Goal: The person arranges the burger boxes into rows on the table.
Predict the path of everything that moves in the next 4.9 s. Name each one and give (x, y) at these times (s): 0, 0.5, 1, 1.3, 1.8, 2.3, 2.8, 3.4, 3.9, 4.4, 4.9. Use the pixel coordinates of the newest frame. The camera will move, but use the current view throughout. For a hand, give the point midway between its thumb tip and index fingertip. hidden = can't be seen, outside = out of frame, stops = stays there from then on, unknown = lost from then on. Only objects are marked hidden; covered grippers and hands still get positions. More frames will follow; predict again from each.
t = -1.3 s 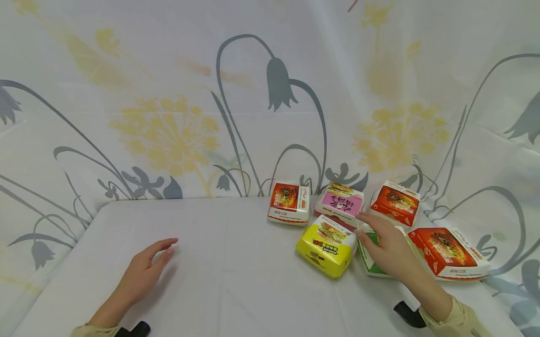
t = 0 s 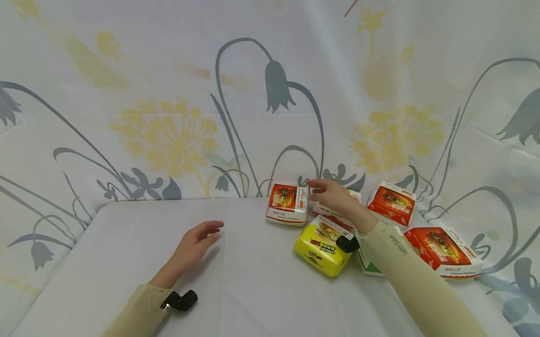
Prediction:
small red and white burger box: (288, 203) (288, 203) (282, 207) (276, 211) (258, 216) (243, 217) (235, 219) (229, 220) stops
left hand: (225, 229) (239, 223) (251, 218) (254, 216) (245, 214) (232, 212) (225, 210) (222, 210) stops
right hand: (310, 190) (305, 191) (298, 194) (289, 196) (273, 203) (262, 208) (254, 211) (251, 215) (252, 217) (249, 208) (245, 208)

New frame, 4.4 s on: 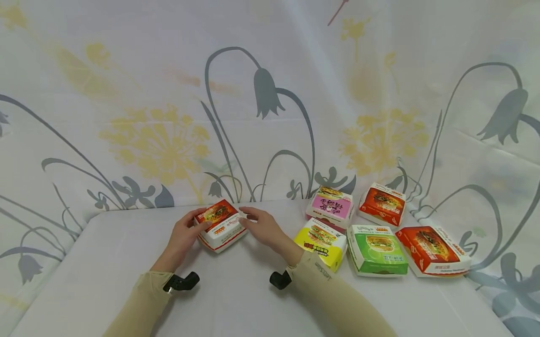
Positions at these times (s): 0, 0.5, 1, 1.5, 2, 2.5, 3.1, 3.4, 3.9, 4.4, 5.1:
right hand: (242, 213) (239, 213) (240, 216) (240, 217) (239, 217) (236, 221) (235, 221) (236, 221) (239, 220) (250, 212) (286, 210)

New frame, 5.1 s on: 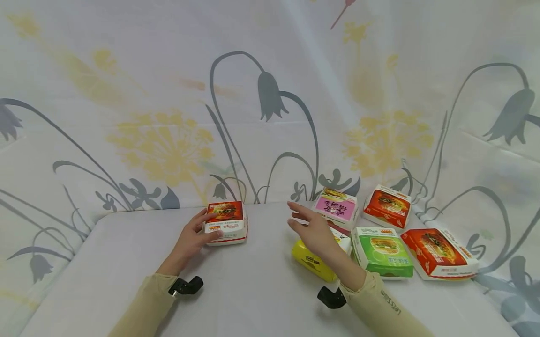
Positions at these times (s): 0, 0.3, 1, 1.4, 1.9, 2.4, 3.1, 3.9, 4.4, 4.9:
yellow and white burger box: (321, 252) (321, 252) (321, 250) (320, 250) (314, 254) (301, 257) (278, 269) (264, 272) (254, 273) (248, 272)
left hand: (222, 222) (222, 222) (222, 222) (222, 221) (221, 222) (221, 221) (221, 220) (210, 243) (231, 265) (233, 270)
right hand: (290, 211) (310, 216) (322, 230) (321, 231) (316, 235) (311, 241) (289, 250) (275, 254) (267, 256) (262, 259)

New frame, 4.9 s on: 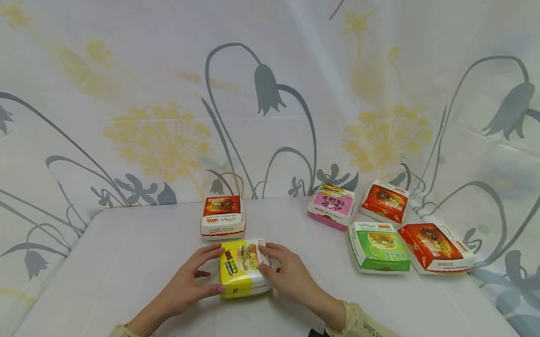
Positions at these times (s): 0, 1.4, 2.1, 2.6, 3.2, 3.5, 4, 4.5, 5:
yellow and white burger box: (246, 268) (236, 268) (232, 270) (228, 271) (223, 272) (224, 272) (224, 270) stops
left hand: (231, 266) (229, 261) (223, 260) (216, 259) (214, 255) (216, 255) (218, 254) (218, 256) (222, 265)
right hand: (260, 254) (251, 248) (251, 255) (252, 261) (249, 271) (250, 265) (239, 258) (237, 266) (235, 265)

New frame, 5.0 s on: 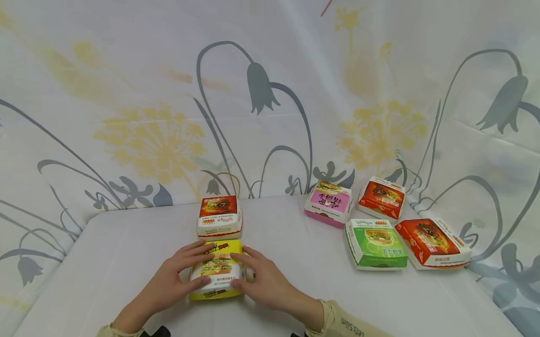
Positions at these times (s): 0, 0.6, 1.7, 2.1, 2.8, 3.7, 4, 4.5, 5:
pink and white burger box: (328, 203) (328, 203) (328, 203) (328, 204) (327, 205) (319, 208) (309, 211) (298, 214) (284, 218)
right hand: (232, 265) (262, 242) (337, 185) (342, 188) (343, 198) (331, 199) (323, 202) (311, 206) (298, 209)

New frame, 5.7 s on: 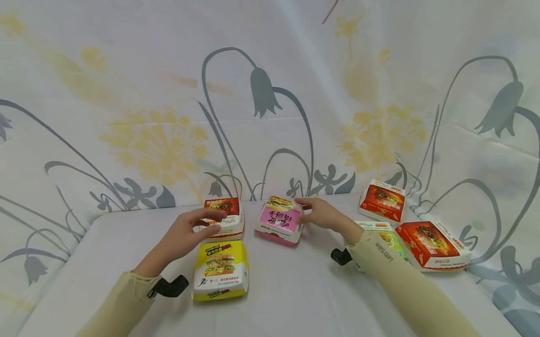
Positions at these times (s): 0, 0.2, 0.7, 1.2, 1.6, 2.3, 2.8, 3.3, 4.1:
left hand: (227, 222) (234, 210) (256, 201) (267, 210) (267, 214) (267, 213) (265, 210) (269, 211) (273, 218)

